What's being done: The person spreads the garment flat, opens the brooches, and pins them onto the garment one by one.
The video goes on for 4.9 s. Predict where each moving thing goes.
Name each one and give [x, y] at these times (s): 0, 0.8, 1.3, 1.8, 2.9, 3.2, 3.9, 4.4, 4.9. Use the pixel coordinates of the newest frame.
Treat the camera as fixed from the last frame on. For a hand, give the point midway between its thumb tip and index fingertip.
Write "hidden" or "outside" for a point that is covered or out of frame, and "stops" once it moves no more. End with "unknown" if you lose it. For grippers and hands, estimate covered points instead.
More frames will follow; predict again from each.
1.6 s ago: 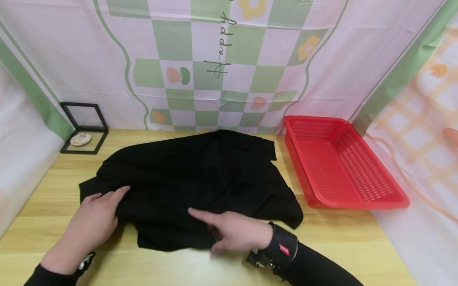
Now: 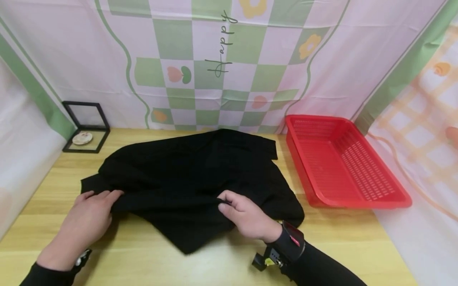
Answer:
black button-up shirt: [197, 184] [198, 184] [199, 187] [198, 187] [199, 189] [200, 192] [199, 195] [198, 189] [197, 196]
left hand: [125, 201] [121, 199] [116, 200] [112, 200] [105, 203] [103, 206] [130, 217] [126, 201] [122, 217]
right hand: [225, 210] [241, 205] [263, 240] [277, 228] [309, 221] [312, 236] [264, 198] [292, 164] [300, 240]

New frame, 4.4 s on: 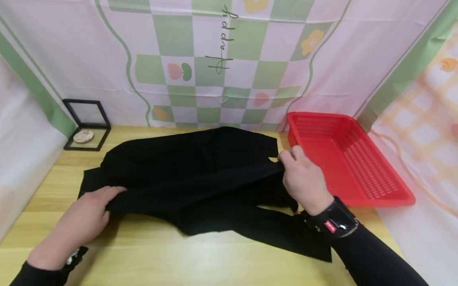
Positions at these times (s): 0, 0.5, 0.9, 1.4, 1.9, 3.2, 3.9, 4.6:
black button-up shirt: [199, 187] [198, 194] [199, 198] [199, 200] stops
left hand: [126, 199] [123, 215] [131, 229] [131, 237] [163, 188] [161, 169] stops
right hand: [294, 162] [301, 238] [283, 220] [278, 222] [263, 192] [263, 171] stops

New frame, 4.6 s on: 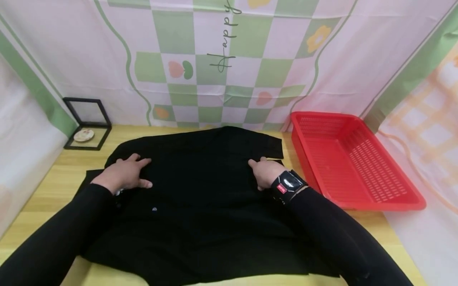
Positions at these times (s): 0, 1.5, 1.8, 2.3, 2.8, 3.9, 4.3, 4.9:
left hand: [162, 171] [161, 170] [160, 171] [174, 154] [186, 151] [179, 162] [180, 164] [171, 142]
right hand: [264, 175] [264, 174] [265, 174] [264, 174] [273, 147] [273, 142] [278, 147] [275, 141]

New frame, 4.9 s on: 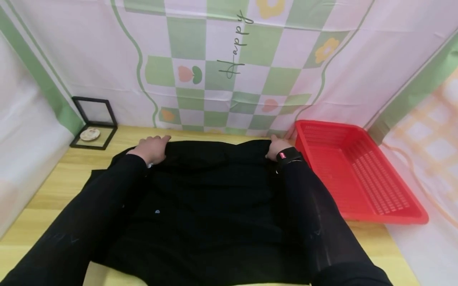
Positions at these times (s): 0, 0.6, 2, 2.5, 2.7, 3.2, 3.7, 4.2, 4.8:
left hand: [176, 144] [172, 140] [177, 157] [178, 170] [175, 172] [170, 178] [172, 176] [178, 169] [177, 156]
right hand: [279, 147] [294, 133] [273, 150] [267, 173] [267, 191] [266, 152] [269, 156] [276, 187] [286, 155]

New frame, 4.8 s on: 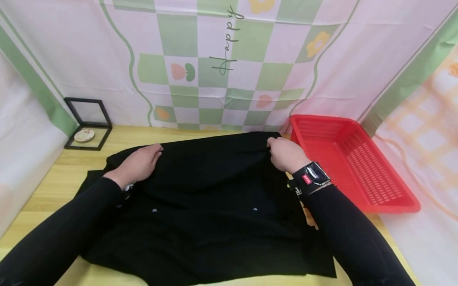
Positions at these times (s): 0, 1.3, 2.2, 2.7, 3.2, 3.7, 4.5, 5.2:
left hand: [172, 154] [164, 153] [147, 153] [132, 150] [126, 153] [152, 148] [178, 144] [175, 135]
right hand: [281, 150] [276, 135] [268, 139] [267, 140] [267, 139] [267, 139] [266, 139] [272, 131]

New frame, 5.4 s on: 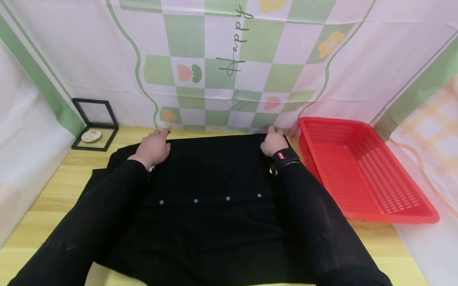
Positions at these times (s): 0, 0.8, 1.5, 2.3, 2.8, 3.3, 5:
left hand: [180, 138] [198, 162] [146, 152] [143, 142] [147, 138] [147, 145] [132, 143]
right hand: [277, 136] [257, 155] [260, 157] unknown

